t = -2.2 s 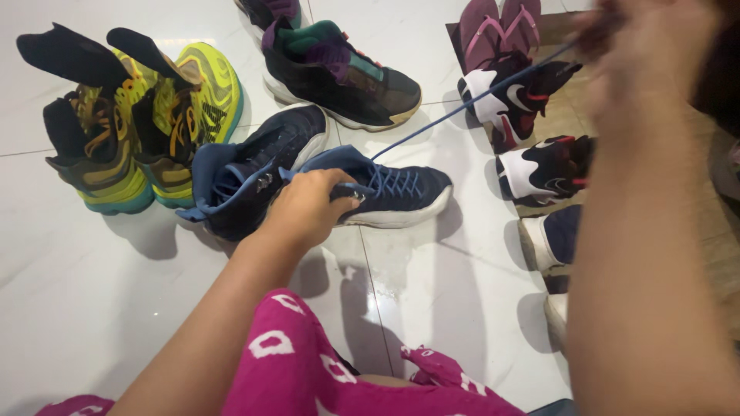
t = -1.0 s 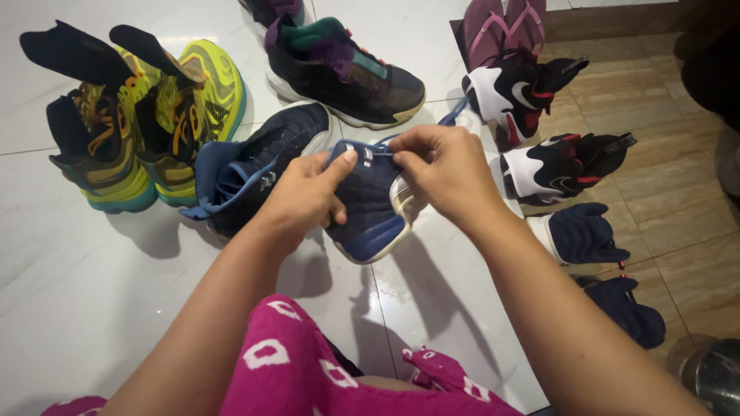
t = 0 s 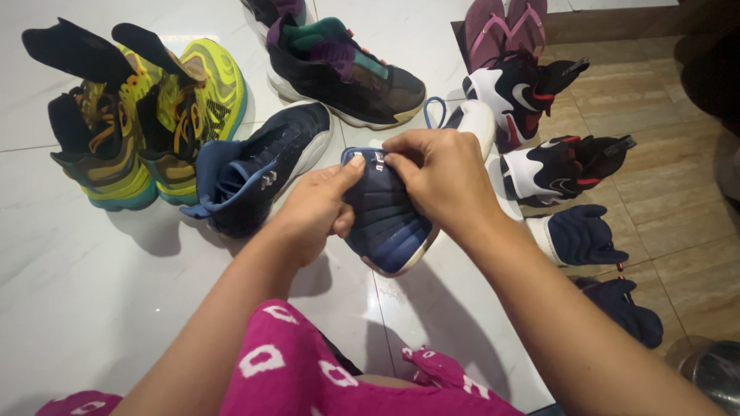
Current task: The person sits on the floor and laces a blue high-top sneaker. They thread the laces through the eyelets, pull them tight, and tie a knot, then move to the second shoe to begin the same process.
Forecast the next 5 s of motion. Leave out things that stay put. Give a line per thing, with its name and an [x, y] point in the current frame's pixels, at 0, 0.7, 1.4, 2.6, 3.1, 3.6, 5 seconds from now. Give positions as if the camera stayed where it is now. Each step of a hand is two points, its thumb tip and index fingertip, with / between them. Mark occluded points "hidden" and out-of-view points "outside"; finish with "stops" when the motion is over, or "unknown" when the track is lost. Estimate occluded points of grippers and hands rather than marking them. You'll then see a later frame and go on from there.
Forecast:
blue high-top sneaker: [391, 206] [385, 205] [381, 207] [356, 170] [371, 176] [373, 179] [382, 196]
blue shoelace: [382, 150] [375, 152] [370, 152] [377, 180] [382, 182] [385, 181] [397, 194]
left hand: [358, 159]/[370, 185] [358, 163]/[370, 183] [365, 164]/[378, 184] [371, 186]/[376, 182] [385, 209]/[380, 197] [388, 212]/[386, 196] [341, 186]/[337, 180]
right hand: [391, 154]/[386, 144] [388, 163]/[386, 150] [386, 165]/[383, 158] [389, 193]/[391, 180] [388, 208]/[392, 222] [399, 222]/[397, 235] [469, 170]/[463, 175]

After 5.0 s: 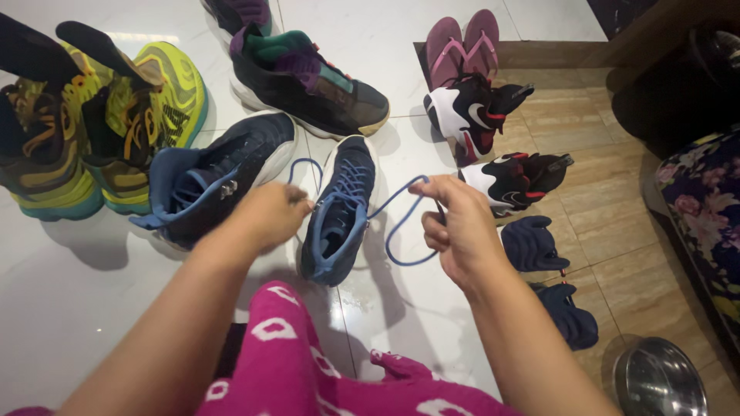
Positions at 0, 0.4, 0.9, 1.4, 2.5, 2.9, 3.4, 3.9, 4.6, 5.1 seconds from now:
blue shoelace: [364, 208] [383, 211] [378, 206] [351, 205] [326, 149] [337, 150] [362, 165] [331, 146] [348, 170] [353, 184]
left hand: [308, 200]/[304, 194] [335, 209]/[326, 220] [300, 196]/[281, 219] [340, 218]/[328, 219] [374, 142]/[371, 149] [358, 127]/[373, 163] [364, 140]/[386, 155] [361, 140]/[368, 136] [358, 157]/[366, 140] [287, 189]/[294, 177]
right hand: [433, 187]/[427, 191] [462, 171]/[452, 181] [481, 174]/[470, 184] [373, 202]/[373, 188] [332, 76]/[315, 72] [378, 151]/[371, 152] [444, 82]/[433, 95] [408, 128]/[388, 104] [384, 165]/[355, 131] [465, 145]/[457, 137]

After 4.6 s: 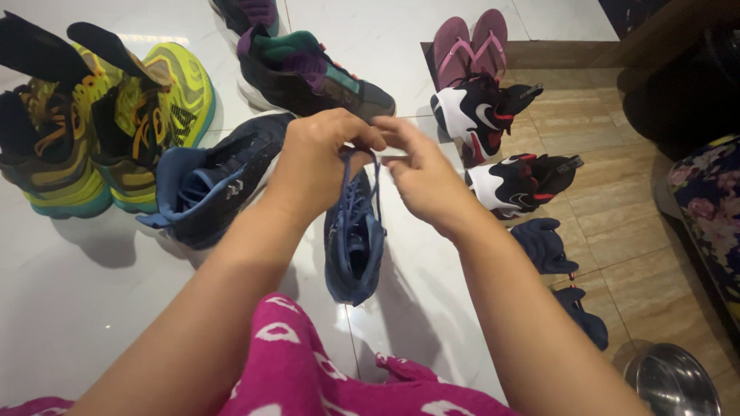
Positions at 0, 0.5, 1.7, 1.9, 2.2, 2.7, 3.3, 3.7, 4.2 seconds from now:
blue shoelace: [358, 168] [362, 182] [361, 211] [360, 212] [358, 211] [358, 199] [354, 199] [360, 198] [353, 189]
left hand: [369, 154]/[378, 137] [297, 186]/[304, 174] [339, 219]/[335, 214] [336, 209]/[331, 215] [322, 187]/[324, 210] [363, 186]/[366, 193] [352, 172]/[363, 183] [361, 183]/[356, 196] [349, 173]/[353, 193]
right hand: [395, 163]/[366, 128] [477, 144]/[469, 136] [388, 216]/[380, 209] [387, 214]/[388, 212] [391, 198]/[401, 208] [356, 153]/[365, 172] [365, 205]/[367, 209] [371, 194]/[372, 198] [364, 182]/[366, 179]

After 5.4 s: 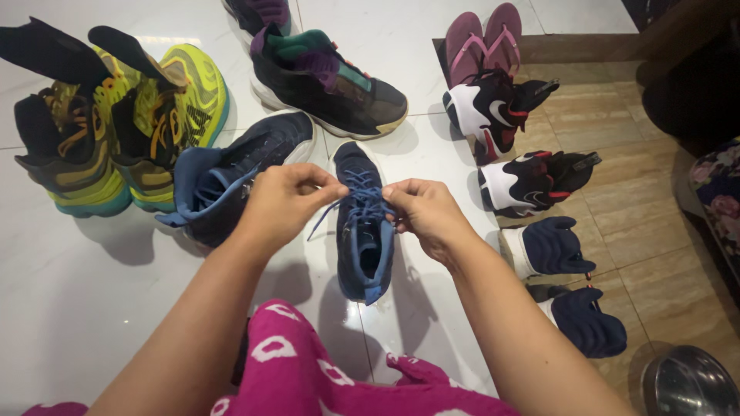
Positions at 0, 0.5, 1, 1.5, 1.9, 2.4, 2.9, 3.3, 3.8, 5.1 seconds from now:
blue shoelace: [364, 196] [368, 205] [365, 215] [366, 211] [365, 203] [365, 204] [365, 207] stops
left hand: [341, 195]/[336, 192] [349, 204]/[341, 201] [321, 238]/[316, 244] [336, 220]/[332, 218] [349, 204]/[353, 186] [342, 210]/[348, 184] [352, 226]/[345, 231] [345, 224]/[351, 231] [349, 219]/[348, 225] [341, 196]/[339, 187]
right hand: [385, 191]/[383, 197] [392, 189]/[389, 195] [411, 199]/[407, 202] [406, 184]/[402, 188] [393, 179]/[384, 173] [405, 170]/[390, 164] [398, 190]/[390, 185] [380, 208]/[371, 191] [376, 216]/[360, 193] [394, 203]/[385, 198]

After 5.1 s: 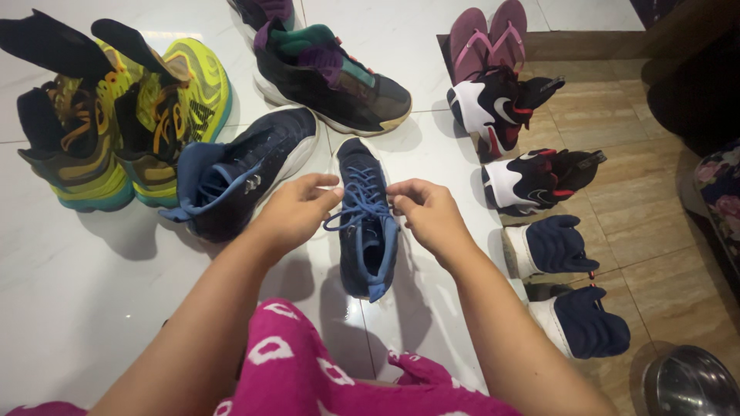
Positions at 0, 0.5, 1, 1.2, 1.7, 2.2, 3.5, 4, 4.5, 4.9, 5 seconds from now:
blue high-top sneaker: [367, 220] [367, 220] [367, 220] [367, 220] [367, 220] [367, 220] [433, 202] [327, 215] stops
blue high-top sneaker: [243, 173] [243, 173] [243, 173] [243, 173] [243, 173] [243, 173] [243, 173] [235, 158] [171, 168] [195, 182] [200, 179]
blue shoelace: [364, 207] [361, 206] [373, 205] [374, 204] [377, 204] [366, 214] [435, 183] [337, 218] stops
left hand: [342, 192]/[340, 182] [361, 215]/[356, 220] [331, 201]/[343, 210] [325, 198]/[333, 205] [363, 204]/[348, 232] [333, 208]/[320, 237] [370, 207]/[366, 183] [214, 197]/[219, 165] [220, 221]/[219, 196] [257, 248]/[258, 210] [255, 258]/[262, 212]
right hand: [396, 200]/[388, 194] [353, 195]/[354, 188] [411, 194]/[403, 199] [414, 192]/[407, 199] [415, 176]/[407, 188] [413, 204]/[410, 205] [451, 227]/[468, 205] [296, 216]/[284, 176] [255, 240]/[226, 203] [281, 246]/[242, 222] [286, 242]/[248, 226]

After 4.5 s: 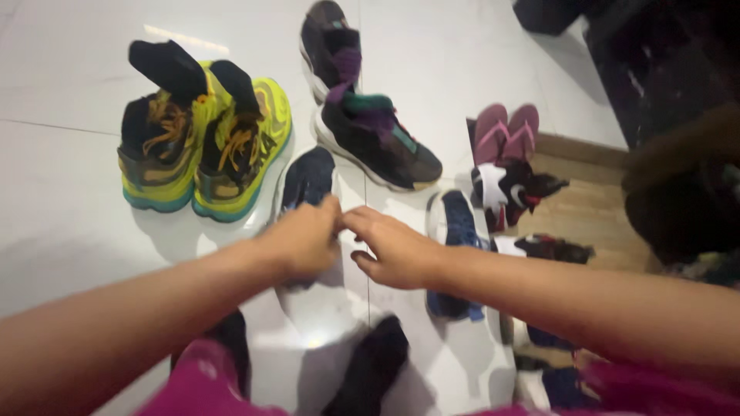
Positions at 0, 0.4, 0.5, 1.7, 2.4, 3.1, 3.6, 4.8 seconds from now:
blue high-top sneaker: [306, 196] [326, 208] [330, 206] [368, 254] [376, 257] [333, 262] [318, 267] [318, 267]
blue shoelace: hidden hidden hidden [368, 251] [410, 203] [446, 161] [385, 171] [380, 162]
left hand: [331, 241]/[328, 221] [362, 266]/[361, 234] [360, 274]/[365, 236] [365, 208]/[354, 201] [379, 234]/[373, 201] [304, 283]/[304, 280] [384, 163]/[395, 179] [250, 130]/[259, 141]
right hand: [362, 259]/[341, 227] [382, 266]/[353, 243] [386, 262]/[357, 247] [391, 208]/[397, 205] [392, 252]/[383, 252] [467, 156]/[462, 153] [409, 160]/[393, 160] [516, 104]/[520, 79]

